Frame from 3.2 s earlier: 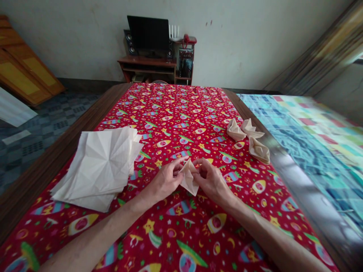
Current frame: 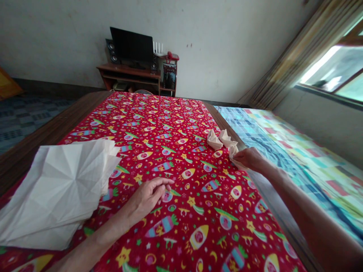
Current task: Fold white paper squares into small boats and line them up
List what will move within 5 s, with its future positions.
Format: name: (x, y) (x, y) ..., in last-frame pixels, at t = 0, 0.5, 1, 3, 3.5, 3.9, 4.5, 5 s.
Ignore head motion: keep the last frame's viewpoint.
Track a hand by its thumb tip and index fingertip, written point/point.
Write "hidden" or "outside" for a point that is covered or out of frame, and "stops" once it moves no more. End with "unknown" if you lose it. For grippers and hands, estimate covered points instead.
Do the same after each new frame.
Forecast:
folded paper boat: hidden (233, 152) (240, 160) stops
creased white paper square: (71, 181) (71, 181) (71, 181) hidden (159, 173) (163, 173) stops

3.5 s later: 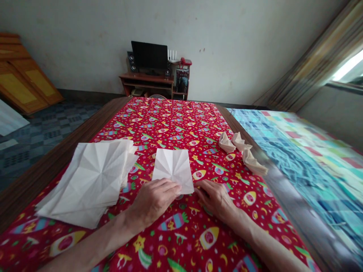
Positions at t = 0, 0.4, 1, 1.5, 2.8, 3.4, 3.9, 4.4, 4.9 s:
creased white paper square: (172, 171) (175, 172) (178, 173) (177, 172) (177, 175) (178, 174) (177, 176) (181, 194) (181, 179)
left hand: (178, 193)/(183, 189) (178, 196)/(183, 193) (152, 186)/(155, 187) (151, 186)/(154, 190) unknown
right hand: (196, 190)/(197, 192) (198, 190)/(192, 190) (200, 188)/(194, 189) (200, 189)/(194, 191) (200, 189)/(194, 191) (201, 190)/(193, 191) (201, 191)/(194, 192) (203, 198)/(193, 194) (199, 189)/(203, 199)

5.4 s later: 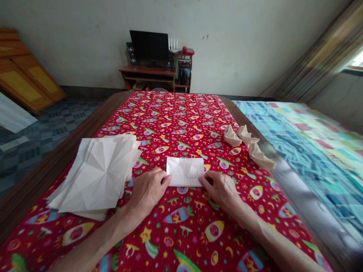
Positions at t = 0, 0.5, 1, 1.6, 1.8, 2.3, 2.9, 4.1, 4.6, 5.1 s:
left hand: (169, 175)/(163, 184) (169, 174)/(168, 170) (188, 187)/(193, 175) (188, 189)/(194, 175) (191, 194)/(195, 175) (188, 196)/(196, 182) (171, 199)/(182, 187) (174, 181)/(175, 167) (174, 188)/(181, 177) (170, 181)/(181, 169)
right hand: (202, 178)/(207, 186) (202, 177)/(207, 185) (202, 177)/(208, 184) (202, 177)/(207, 184) (203, 177)/(206, 182) (185, 206)/(184, 178) (203, 213)/(198, 186) (191, 193)/(188, 178) (195, 189)/(186, 185) (205, 182)/(192, 179)

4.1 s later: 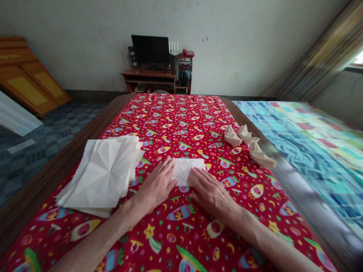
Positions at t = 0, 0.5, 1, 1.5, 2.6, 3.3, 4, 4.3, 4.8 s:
creased white paper square: (186, 171) (187, 172) (185, 174) (187, 179) (187, 175) (189, 176) (188, 175) stops
left hand: (176, 180)/(177, 167) (176, 186)/(182, 176) (172, 180)/(182, 169) (176, 188)/(181, 184) (174, 177)/(175, 159) (181, 180)/(187, 175) (189, 195)/(197, 182) stops
right hand: (193, 192)/(190, 177) (196, 188)/(188, 184) (206, 180)/(194, 178) (201, 191)/(192, 180) (200, 175)/(203, 185) (200, 174)/(204, 183) (200, 174)/(205, 183) (200, 174)/(204, 182) (196, 209)/(192, 185)

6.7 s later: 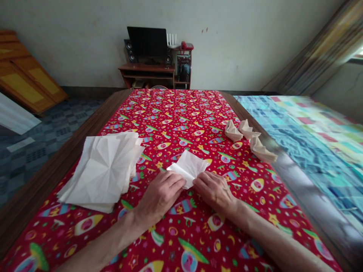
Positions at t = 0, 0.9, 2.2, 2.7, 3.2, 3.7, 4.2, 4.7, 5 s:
creased white paper square: (188, 167) (189, 168) (190, 167) (191, 166) (189, 167) (188, 167) (187, 168) (187, 171) (193, 174)
left hand: (183, 186)/(187, 182) (181, 179)/(177, 185) (180, 178)/(176, 183) (182, 180)/(189, 172) (181, 193)/(193, 182) (168, 194)/(186, 182) (157, 197)/(176, 186) (175, 193)/(183, 183) (177, 175)/(186, 171)
right hand: (196, 183)/(197, 188) (201, 192)/(195, 190) (202, 191)/(195, 183) (202, 191)/(195, 186) (202, 189)/(198, 189) (199, 190)/(194, 184) (199, 184)/(197, 181) (202, 166)/(198, 156) (205, 183)/(200, 179)

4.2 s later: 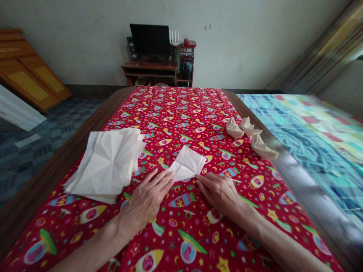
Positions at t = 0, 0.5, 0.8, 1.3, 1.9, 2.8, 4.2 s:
creased white paper square: (187, 164) (187, 166) (193, 169) (196, 174) (194, 170) (190, 167) (190, 166)
left hand: (157, 191)/(177, 181) (175, 187)/(183, 178) (178, 171)/(186, 167) (182, 187)/(190, 177) (181, 181)/(189, 174) (174, 184)/(187, 174) (175, 190)/(188, 177)
right hand: (199, 180)/(197, 177) (202, 162)/(198, 153) (205, 179)/(199, 175) (203, 196)/(197, 191) (198, 195)/(189, 187) (194, 176)/(198, 183) (194, 174)/(199, 181)

